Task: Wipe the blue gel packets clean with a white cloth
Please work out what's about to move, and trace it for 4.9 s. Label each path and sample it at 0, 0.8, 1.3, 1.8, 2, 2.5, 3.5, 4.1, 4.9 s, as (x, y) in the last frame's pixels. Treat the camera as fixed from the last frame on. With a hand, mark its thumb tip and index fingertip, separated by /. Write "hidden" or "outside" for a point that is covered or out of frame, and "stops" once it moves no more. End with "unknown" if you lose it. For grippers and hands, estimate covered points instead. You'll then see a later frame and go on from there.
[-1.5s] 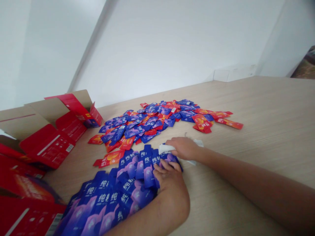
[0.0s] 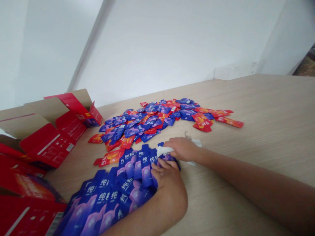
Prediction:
white cloth: (167, 150) (164, 154) (165, 156) (165, 154) (165, 152) (165, 151) (165, 152) (167, 147) (182, 125)
right hand: (170, 155)/(165, 148) (168, 157)/(163, 151) (169, 159)/(163, 154) (169, 157)/(165, 153) (169, 156)/(166, 151) (169, 155)/(166, 150) (169, 156)/(165, 150) (169, 153)/(166, 142) (176, 118)/(177, 119)

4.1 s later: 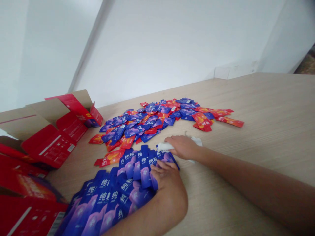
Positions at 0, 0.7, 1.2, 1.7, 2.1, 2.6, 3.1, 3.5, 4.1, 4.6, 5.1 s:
white cloth: (167, 147) (182, 124) (176, 127) (192, 167) (188, 144) (170, 142) (172, 143) (168, 150) (168, 148) (168, 150) (165, 153)
right hand: (170, 153)/(166, 142) (176, 118)/(177, 119) (168, 116)/(169, 116) (178, 153)/(178, 155) (178, 135)/(177, 131) (171, 146)/(169, 143) (176, 149)/(170, 142) (172, 153)/(168, 149) (172, 152)/(169, 149) (172, 153)/(168, 149) (169, 156)/(165, 152)

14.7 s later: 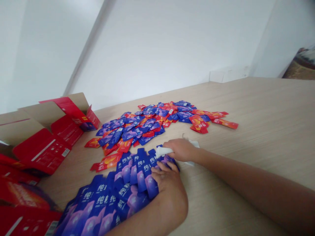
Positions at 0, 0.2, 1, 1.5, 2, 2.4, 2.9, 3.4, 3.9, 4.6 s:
white cloth: (165, 151) (164, 151) (166, 148) (162, 153) (165, 153) (165, 153) (161, 158) (164, 154) stops

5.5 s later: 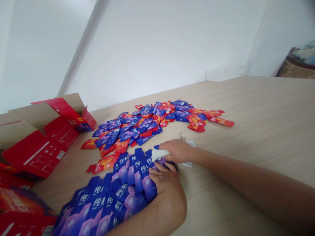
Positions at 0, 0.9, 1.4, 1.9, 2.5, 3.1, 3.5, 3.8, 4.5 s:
white cloth: (162, 153) (160, 155) (161, 155) (160, 152) (162, 150) (159, 157) (162, 154) (162, 151) (163, 147)
right hand: (165, 158)/(159, 152) (164, 159)/(160, 154) (164, 159)/(161, 154) (164, 157)/(160, 152) (166, 156)/(162, 150) (164, 159)/(161, 154) (165, 158)/(161, 153) (166, 156)/(163, 151) (165, 152)/(164, 147)

